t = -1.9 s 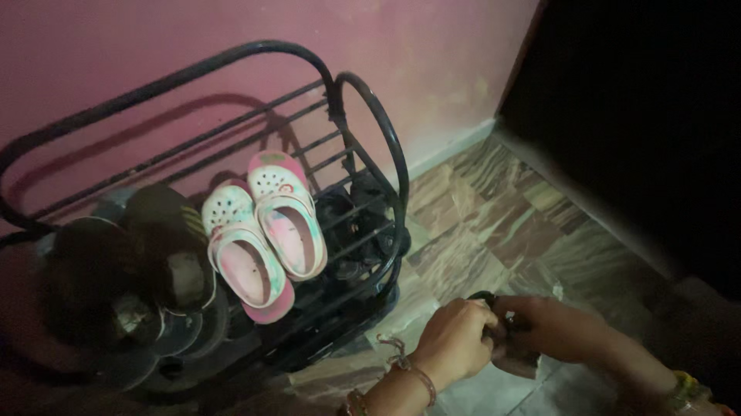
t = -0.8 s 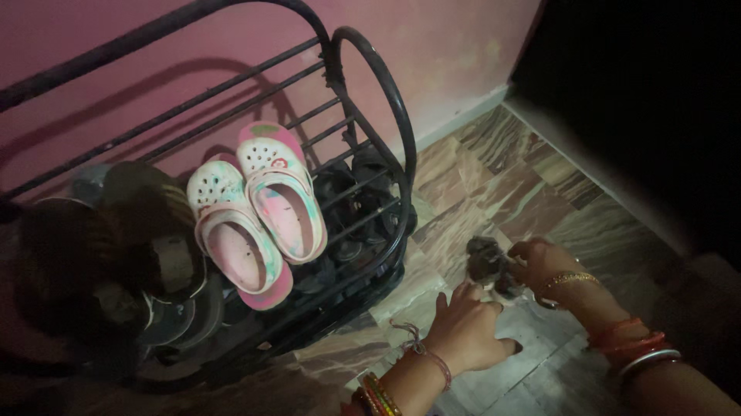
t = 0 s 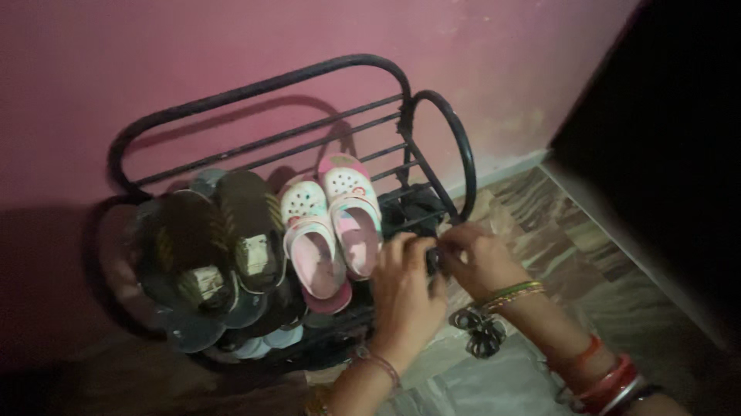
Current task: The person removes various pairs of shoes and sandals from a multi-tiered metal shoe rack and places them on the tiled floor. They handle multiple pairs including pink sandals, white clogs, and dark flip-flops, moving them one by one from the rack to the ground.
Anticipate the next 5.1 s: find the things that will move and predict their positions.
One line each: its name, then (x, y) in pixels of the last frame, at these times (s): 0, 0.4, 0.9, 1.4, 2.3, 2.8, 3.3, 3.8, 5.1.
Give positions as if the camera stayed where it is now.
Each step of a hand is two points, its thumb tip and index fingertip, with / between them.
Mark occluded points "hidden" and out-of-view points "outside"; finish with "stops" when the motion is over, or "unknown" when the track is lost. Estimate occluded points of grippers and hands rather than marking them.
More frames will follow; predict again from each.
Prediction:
white and pink clog: (311, 239) (317, 233) (328, 225) (404, 222) (540, 349) (549, 385) (573, 376) (547, 390) (547, 390)
white and pink clog: (353, 220) (362, 214) (375, 208) (470, 212) (605, 372) (607, 411) (627, 402) hidden hidden
pair of pink flip-flops: (331, 300) (331, 300) (331, 300) (331, 300) (331, 300) (331, 300) (331, 300) (331, 300) (340, 203)
left hand: (439, 277)/(429, 239) (371, 276)/(353, 238) (362, 271)/(345, 239) (450, 314)/(428, 255) outside/(580, 371) outside/(592, 401) outside/(611, 395) (614, 414)/(619, 372) (367, 313)/(309, 258)
right hand: (442, 254)/(442, 241) (384, 267)/(380, 235) (384, 264)/(396, 222) (473, 291)/(494, 242) outside/(618, 405) outside outside (613, 411)/(621, 371) (331, 260)/(321, 230)

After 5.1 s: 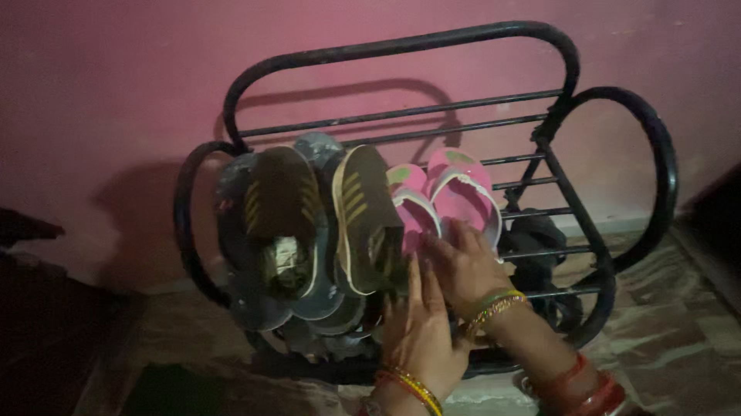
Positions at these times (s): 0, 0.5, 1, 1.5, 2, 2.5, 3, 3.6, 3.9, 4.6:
pair of pink flip-flops: (446, 208) (440, 210) (476, 225) (542, 274) (638, 374) outside outside outside outside outside
left hand: (472, 332)/(417, 257) (453, 340)/(409, 256) (522, 369)/(474, 266) (566, 386)/(566, 321) outside outside outside outside outside outside
right hand: (432, 265)/(427, 231) (422, 246)/(425, 216) (485, 252)/(494, 222) (582, 313)/(584, 278) outside/(707, 415) outside outside outside outside outside

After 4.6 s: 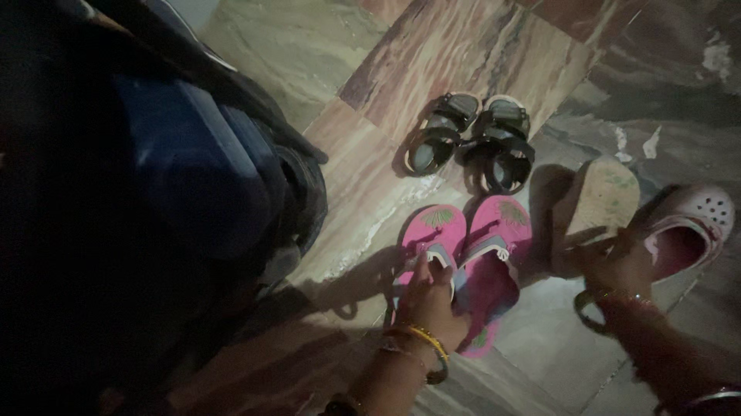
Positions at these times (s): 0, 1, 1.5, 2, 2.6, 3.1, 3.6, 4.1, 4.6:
white and pink clog: (600, 210) (591, 188) (551, 201) (530, 194) stops
pair of pink flip-flops: (465, 268) (451, 259) (448, 258) (452, 266) stops
left hand: (470, 317)/(449, 267) (509, 300)/(486, 247) (515, 299)/(491, 248) (540, 294)/(518, 228) unknown
right hand: (584, 247)/(610, 244) (586, 217)/(600, 218) (540, 249)/(542, 239) (555, 236)/(572, 207) unknown

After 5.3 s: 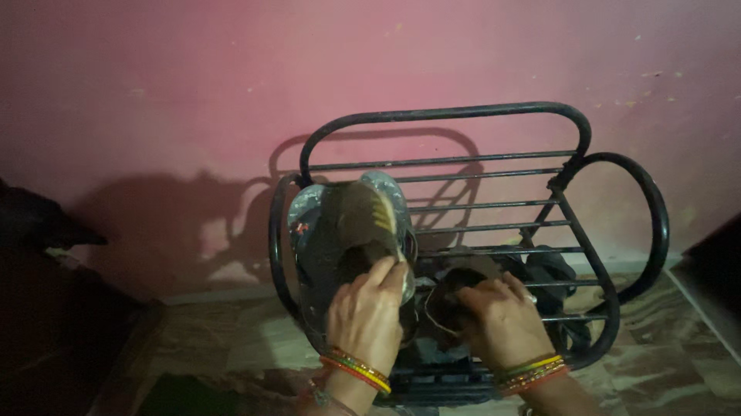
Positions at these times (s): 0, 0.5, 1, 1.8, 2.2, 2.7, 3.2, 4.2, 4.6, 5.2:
brown slip-on shoe with yellow stripes: (368, 237) (485, 226) (659, 269) outside outside outside outside outside outside outside
brown slip-on shoe with yellow stripes: (461, 291) (550, 294) (711, 377) outside outside outside outside outside outside outside
left hand: (386, 306)/(402, 268) (501, 294)/(507, 271) (669, 369)/(678, 354) outside outside outside outside outside outside outside
right hand: (465, 325)/(460, 293) (566, 329)/(555, 284) (728, 407)/(716, 346) outside outside outside outside outside outside outside

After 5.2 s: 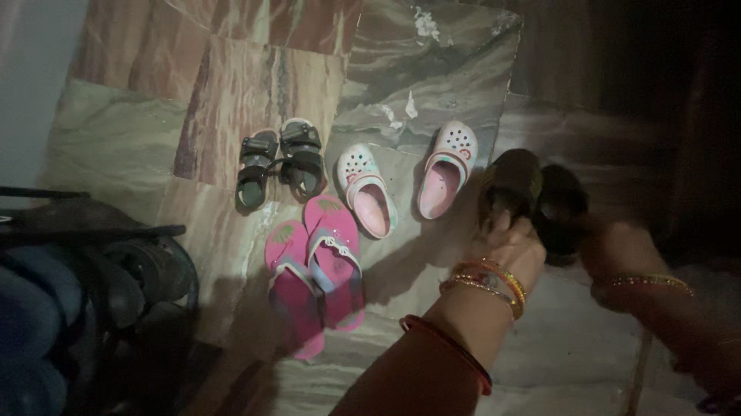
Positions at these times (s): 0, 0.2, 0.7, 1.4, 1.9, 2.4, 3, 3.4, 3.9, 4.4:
brown slip-on shoe with yellow stripes: (509, 194) (490, 218) (466, 233) hidden hidden hidden hidden hidden hidden hidden
brown slip-on shoe with yellow stripes: (562, 214) (545, 224) (534, 222) stops
left hand: (510, 284)/(524, 258) (493, 297)/(505, 265) (514, 271)/(522, 248) (449, 216)/(413, 81) outside unknown
right hand: (597, 261)/(576, 233) (556, 266)/(553, 249) (550, 237)/(547, 229) (439, 208)/(428, 99) (213, 301)/(113, 136) unknown

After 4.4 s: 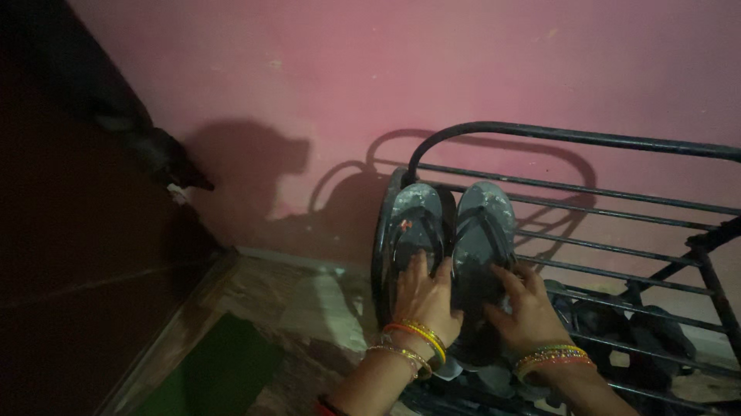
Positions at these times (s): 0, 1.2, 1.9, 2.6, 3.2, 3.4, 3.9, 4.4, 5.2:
pair of dark grey flip-flops: (452, 263) (472, 260) (559, 279) outside outside outside outside outside outside
left hand: (459, 315)/(443, 255) (482, 299)/(468, 250) (585, 329)/(562, 253) outside outside outside outside outside outside
right hand: (489, 309)/(496, 262) (504, 299)/(523, 255) (603, 336)/(631, 281) outside outside outside outside outside outside

